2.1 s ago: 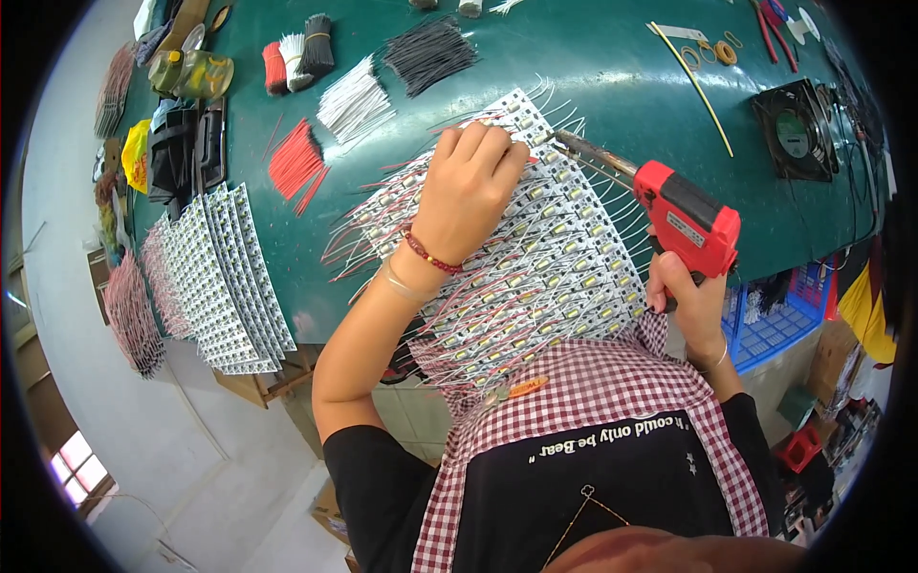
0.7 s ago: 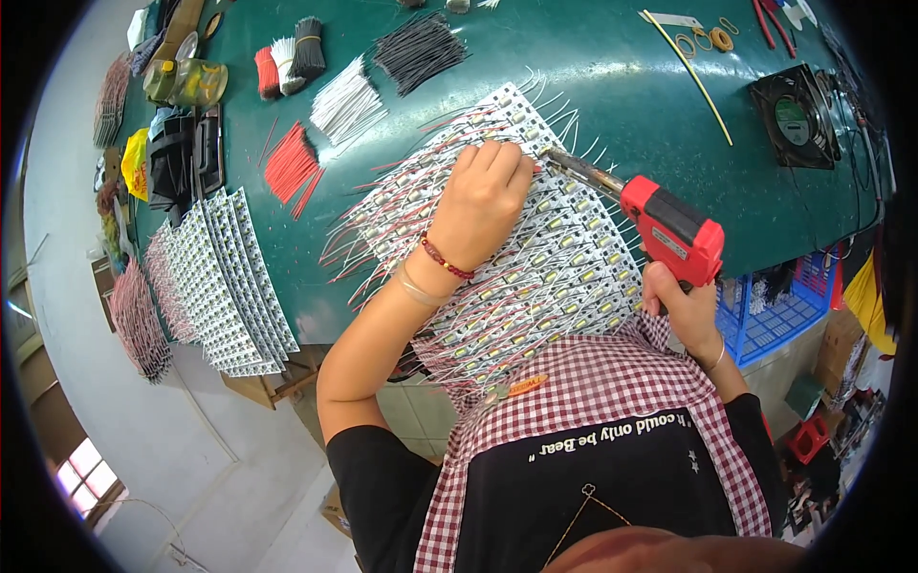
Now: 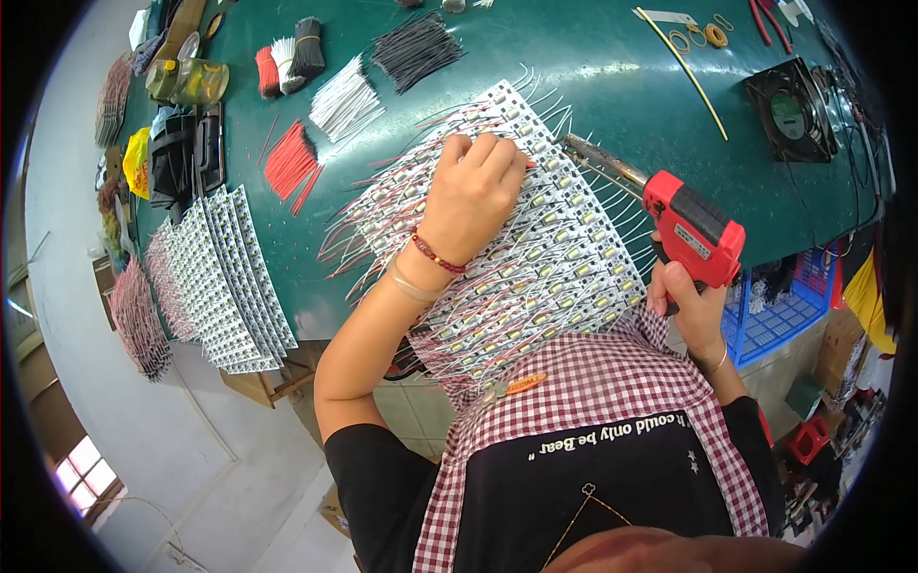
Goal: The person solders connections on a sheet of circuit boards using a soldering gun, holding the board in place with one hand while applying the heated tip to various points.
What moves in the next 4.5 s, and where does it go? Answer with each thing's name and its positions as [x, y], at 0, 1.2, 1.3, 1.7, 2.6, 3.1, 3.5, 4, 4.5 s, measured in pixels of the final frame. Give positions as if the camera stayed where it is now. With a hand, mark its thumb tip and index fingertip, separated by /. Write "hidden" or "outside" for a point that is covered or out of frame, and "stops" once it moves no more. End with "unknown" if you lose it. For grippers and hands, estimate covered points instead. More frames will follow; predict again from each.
red and black soldering gun: [687, 226] [666, 248] [666, 249] [676, 251] [679, 273] [681, 273] [686, 274] [687, 290] [678, 296]
left hand: [513, 170]/[523, 160] [524, 191]/[537, 177] [525, 191]/[538, 177] [529, 192]/[538, 181] [533, 207]/[550, 197] [538, 207]/[548, 196] [534, 205]/[545, 198] [548, 225]/[550, 216] [547, 222]/[558, 213]
right hand: [666, 263]/[656, 230] [644, 282]/[643, 269] [641, 284]/[642, 273] [653, 284]/[648, 263] [656, 303]/[650, 290] [652, 304]/[650, 303] [661, 304]/[654, 275] [662, 320]/[656, 287] [643, 326]/[644, 310]

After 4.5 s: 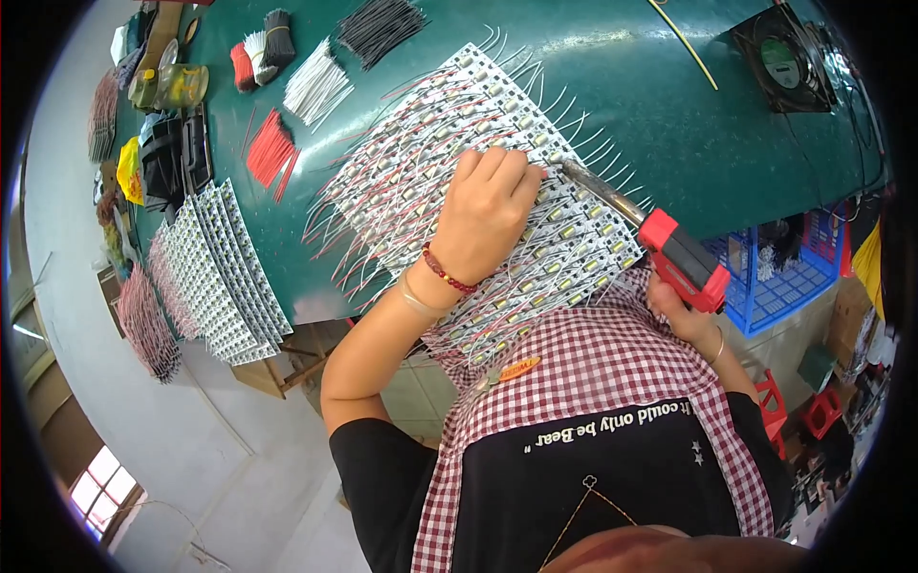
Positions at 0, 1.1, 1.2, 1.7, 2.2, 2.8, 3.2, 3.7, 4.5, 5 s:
red and black soldering gun: [680, 259] [696, 263] [695, 268] [679, 274] [686, 277] [687, 274] [690, 273] [688, 289] [682, 288] [689, 289]
left hand: [529, 184]/[540, 174] [522, 193]/[539, 174] [530, 202]/[546, 185] [534, 204]/[549, 188] [535, 200]/[549, 187] [539, 203]/[549, 184] [529, 205]/[531, 193] [543, 220]/[557, 201] stops
right hand: [644, 292]/[644, 275] [662, 295]/[658, 289] [663, 298]/[659, 301] [651, 303]/[648, 303] [652, 308]/[649, 303] [651, 305]/[647, 294] [660, 304]/[650, 267] [654, 319]/[650, 309] stops

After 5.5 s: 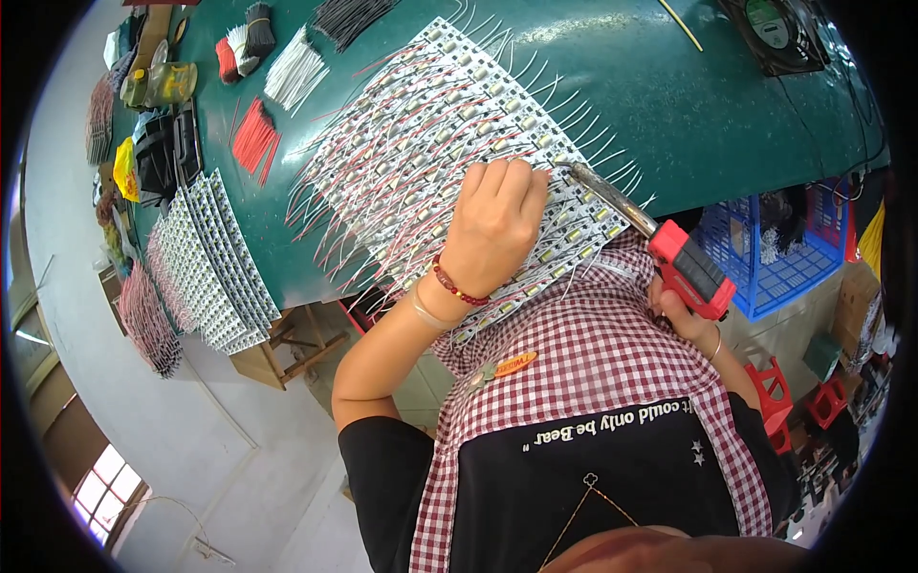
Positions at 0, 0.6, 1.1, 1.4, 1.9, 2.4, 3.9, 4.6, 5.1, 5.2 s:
red and black soldering gun: [688, 268] [690, 265] [699, 272] [692, 279] [678, 280] [689, 283] [693, 298] [703, 290] [692, 307] [687, 308]
left hand: [535, 194]/[538, 176] [532, 196]/[533, 185] [497, 204]/[505, 189] [532, 210]/[547, 188] [536, 204]/[545, 184] [517, 202]/[534, 189] [549, 222]/[550, 215] [506, 244]/[520, 212] [558, 232]/[567, 209] [559, 231]/[567, 209]
right hand: [651, 301]/[649, 292] [654, 297]/[651, 292] [660, 299]/[656, 296] [653, 308]/[651, 301] [643, 310]/[642, 297] [651, 312]/[650, 305] [654, 323]/[652, 316] [661, 316]/[656, 312] [658, 329]/[656, 325] [656, 326]/[656, 321]

